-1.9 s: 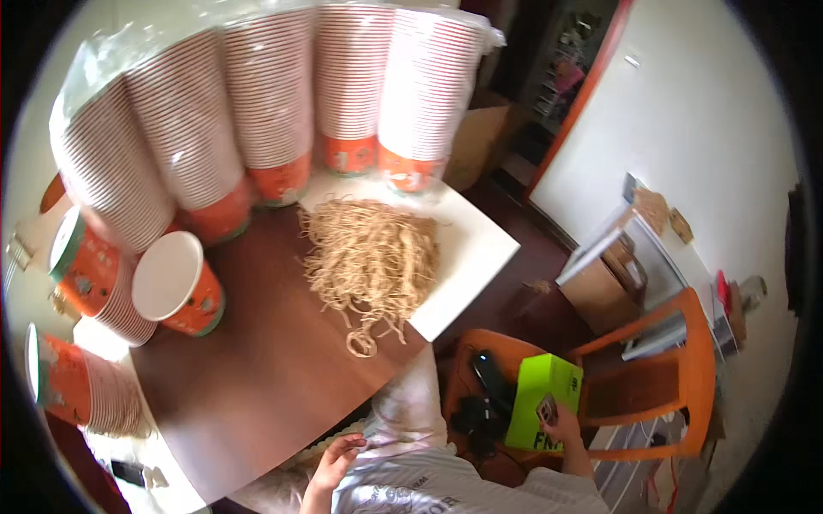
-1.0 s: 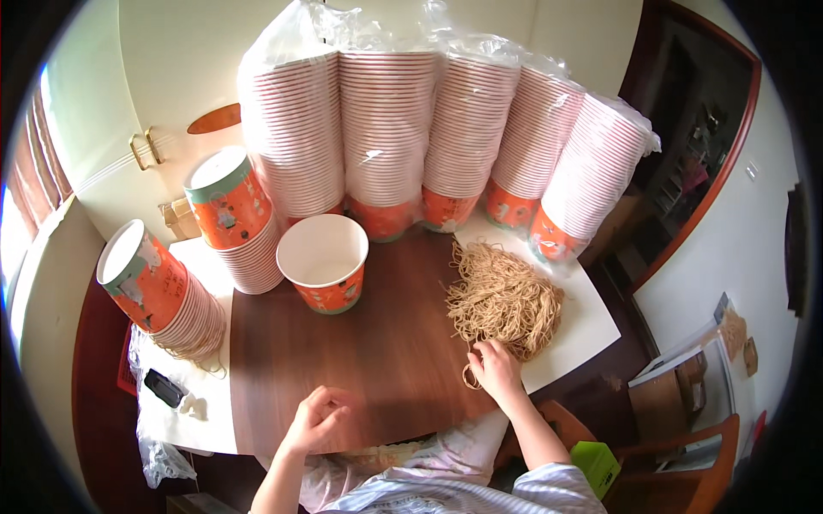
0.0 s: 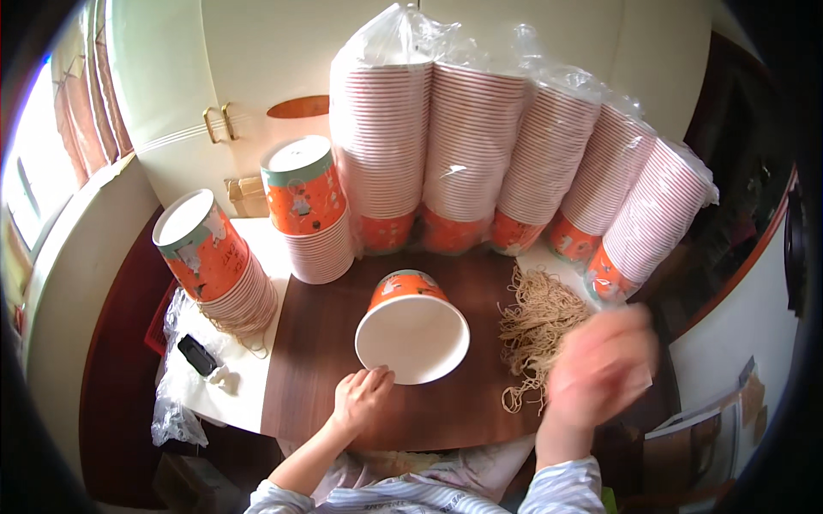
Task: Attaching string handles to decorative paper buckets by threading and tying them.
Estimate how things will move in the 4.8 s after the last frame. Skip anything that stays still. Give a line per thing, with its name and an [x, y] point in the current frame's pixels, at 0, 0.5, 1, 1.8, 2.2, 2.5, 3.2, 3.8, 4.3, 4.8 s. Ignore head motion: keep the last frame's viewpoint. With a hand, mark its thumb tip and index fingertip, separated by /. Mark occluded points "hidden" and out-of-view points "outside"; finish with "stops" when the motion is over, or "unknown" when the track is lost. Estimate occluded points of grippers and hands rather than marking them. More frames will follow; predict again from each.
orange decorated paper bucket: [411, 329] [388, 366] [413, 369] [334, 410] [312, 413] [336, 403] [423, 373] [399, 421] [403, 424] [411, 427]
piece of tan twine: [468, 402] [427, 415] [476, 380] [426, 427] [468, 418] [477, 418] [475, 418] hidden hidden [480, 404]
left hand: [383, 387]/[390, 374] [380, 422]/[377, 413] [373, 419]/[341, 395] [390, 415]/[410, 408] [370, 428]/[381, 415] [369, 418]/[383, 405] [388, 425]/[363, 391] [385, 373]/[380, 362] [390, 373]/[381, 368] [400, 376]/[388, 371]
right hand: [563, 366]/[580, 360] [431, 430]/[438, 411] [473, 400]/[476, 376] [423, 434]/[427, 413] [396, 436]/[393, 422] [399, 432]/[398, 422] [477, 362]/[471, 350] [449, 400]/[440, 377] [423, 362]/[410, 361] [409, 368]/[406, 370]

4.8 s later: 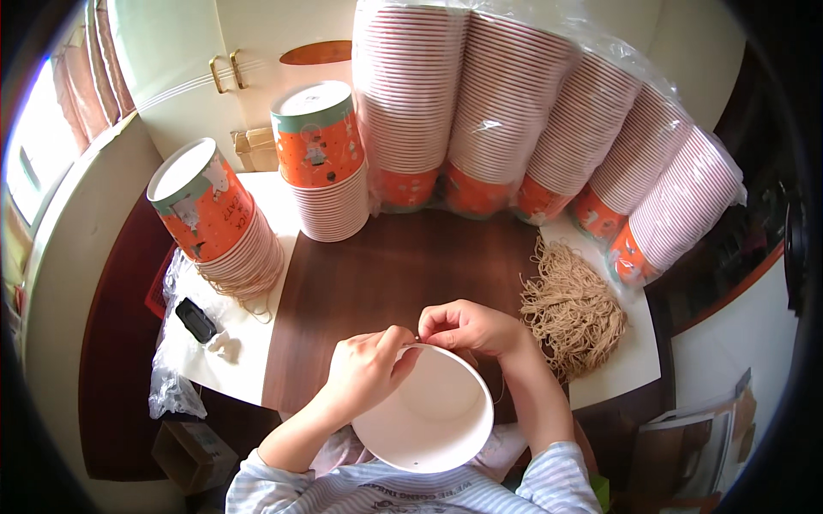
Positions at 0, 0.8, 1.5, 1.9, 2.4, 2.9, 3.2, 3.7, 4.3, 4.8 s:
orange decorated paper bucket: [423, 406] [436, 388] [445, 354] [444, 357] [446, 354] [448, 352] [455, 356] [457, 354] [455, 320] [454, 318]
piece of tan twine: [502, 385] [479, 328] [491, 340] [489, 345] [490, 344] [492, 340] [499, 340] [497, 338] [435, 355] [416, 349]
left hand: [415, 351]/[403, 345] [403, 336]/[390, 333] [389, 381]/[377, 351] [388, 383]/[379, 355] [391, 379]/[383, 352] [392, 378]/[384, 351] [391, 375]/[389, 355] [391, 381]/[392, 367] [341, 400]/[340, 403] [410, 361]/[414, 346]
right hand: [426, 343]/[423, 344] [458, 295]/[449, 291] [405, 350]/[412, 345] [396, 355]/[403, 352] [402, 366]/[405, 363] [402, 364]/[404, 363] [398, 358]/[398, 354] [403, 364]/[404, 359] [459, 388]/[468, 357] [441, 354]/[424, 359]

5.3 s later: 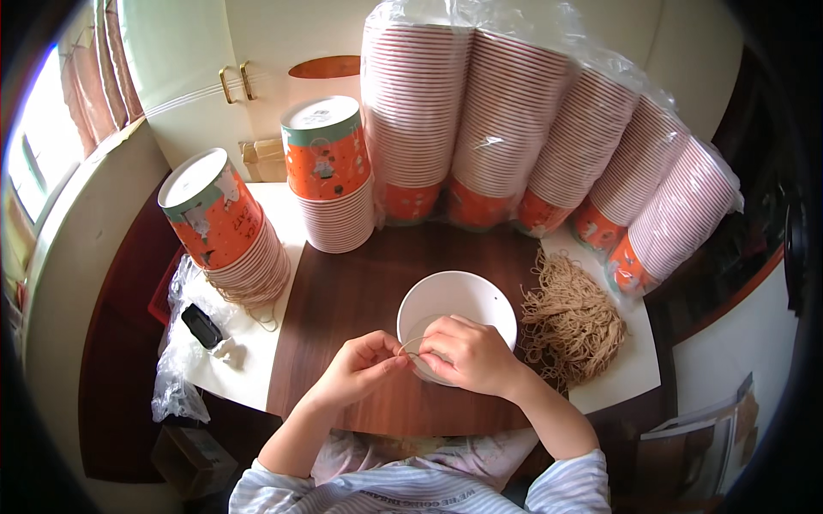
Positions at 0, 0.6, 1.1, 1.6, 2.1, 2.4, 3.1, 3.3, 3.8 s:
piece of tan twine: [414, 344] [414, 342] [412, 361] [410, 352] [404, 353] [407, 351] [411, 355] [414, 357] [417, 364]
left hand: [401, 358]/[405, 357] [398, 355]/[397, 355] [403, 360]/[398, 350] [398, 372]/[388, 363] [389, 360]/[389, 352] [399, 362]/[401, 352] [402, 364]/[400, 343] [402, 365]/[399, 334] [409, 367]/[409, 335]

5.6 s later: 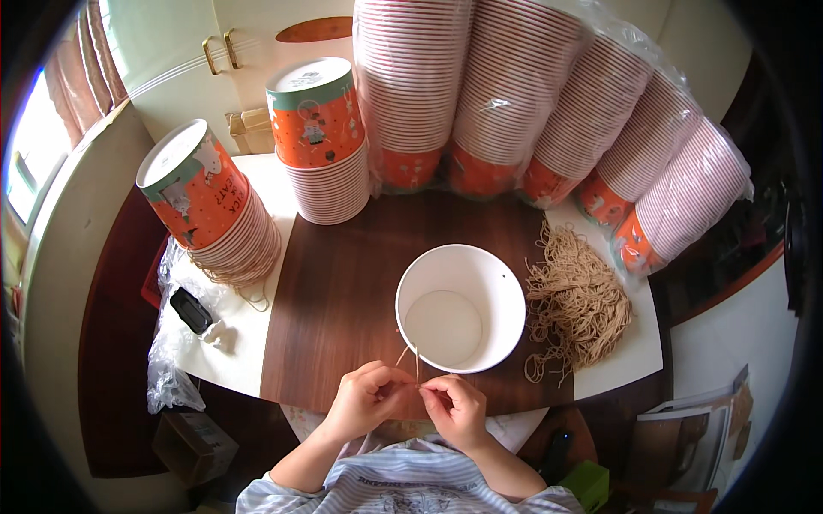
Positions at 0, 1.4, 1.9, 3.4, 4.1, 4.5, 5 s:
orange decorated paper bucket: [460, 308] [460, 308] [456, 317] [449, 323] [449, 323] [450, 321] [452, 310]
piece of tan twine: [417, 373] [414, 390] [402, 396] [404, 404] [402, 400] [399, 427] [405, 412]
left hand: [406, 389]/[407, 380] [412, 404]/[409, 400] [401, 361]/[406, 365] [403, 407]/[409, 404] [397, 400]/[405, 400] [407, 385]/[407, 378] [419, 374]/[414, 369]
right hand: [422, 390]/[426, 385] [412, 414]/[417, 416] [405, 426]/[410, 431] [400, 431]/[403, 428] [397, 436]/[400, 435] [391, 450]/[398, 450] [402, 438]/[410, 441]

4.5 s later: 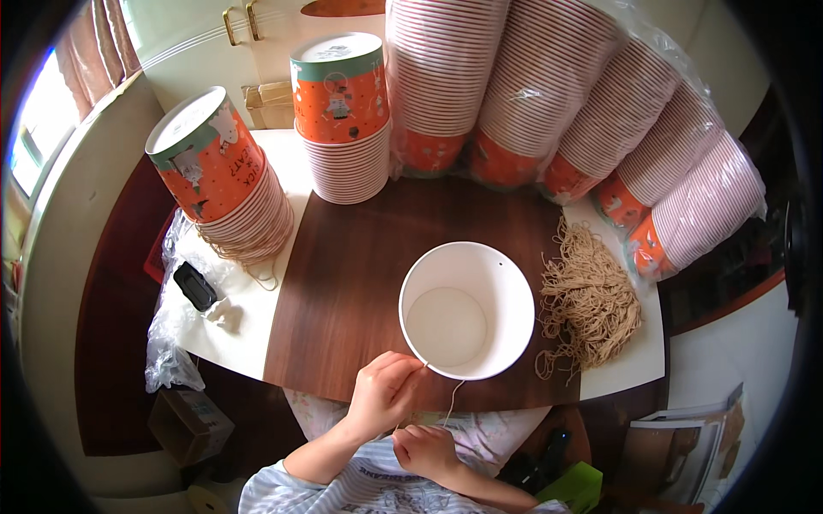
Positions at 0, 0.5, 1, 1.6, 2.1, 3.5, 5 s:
orange decorated paper bucket: [467, 311] [469, 299] [470, 295] [473, 289] [479, 289] [548, 328] [518, 335]
piece of tan twine: [406, 418] [413, 402] [415, 402] [440, 378] [524, 392] [465, 411] [469, 345]
left hand: [421, 374]/[420, 368] [433, 364]/[428, 358] [435, 351]/[436, 354] [415, 273]/[407, 255] [427, 286]/[438, 245] [447, 401]/[444, 393] [458, 367]/[451, 321]
right hand: [394, 440]/[401, 441] [406, 428]/[415, 432] [406, 432]/[411, 430] [458, 441]/[450, 425] [585, 411]/[583, 406] [506, 457]/[498, 436] [477, 349]/[473, 345]

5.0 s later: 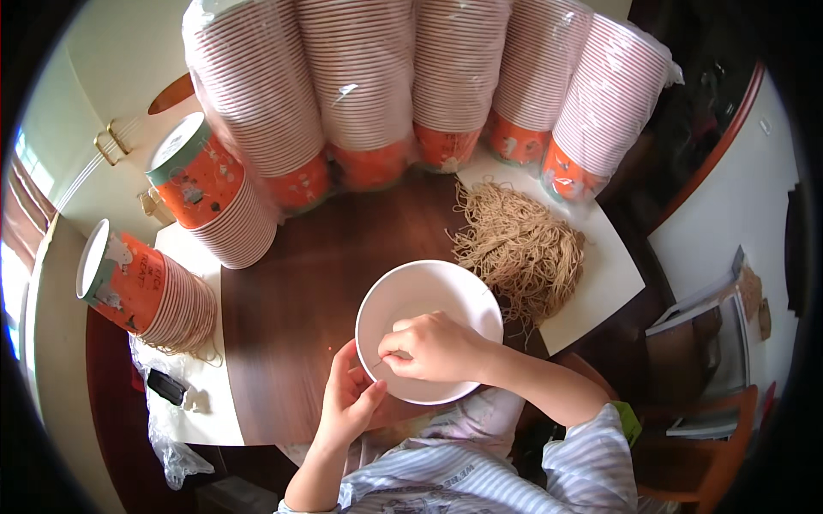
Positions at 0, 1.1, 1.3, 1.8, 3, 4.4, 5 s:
orange decorated paper bucket: [428, 332] [429, 328] [429, 327] [428, 325] [428, 325] [370, 311] [364, 305]
piece of tan twine: [383, 359] [378, 362] [377, 362] [377, 365] [382, 358] [370, 361] [354, 369]
left hand: [383, 381]/[362, 340] [379, 379]/[362, 346] [370, 378]/[365, 358] [376, 369]/[374, 363] [377, 368]/[375, 360] [366, 378]/[369, 373] [358, 378]/[347, 375]
right hand: [392, 360]/[388, 356] [387, 361]/[383, 358] [386, 362]/[383, 358] [392, 368]/[386, 360] [387, 358]/[386, 347] [386, 365]/[375, 363] [370, 389]/[355, 372]

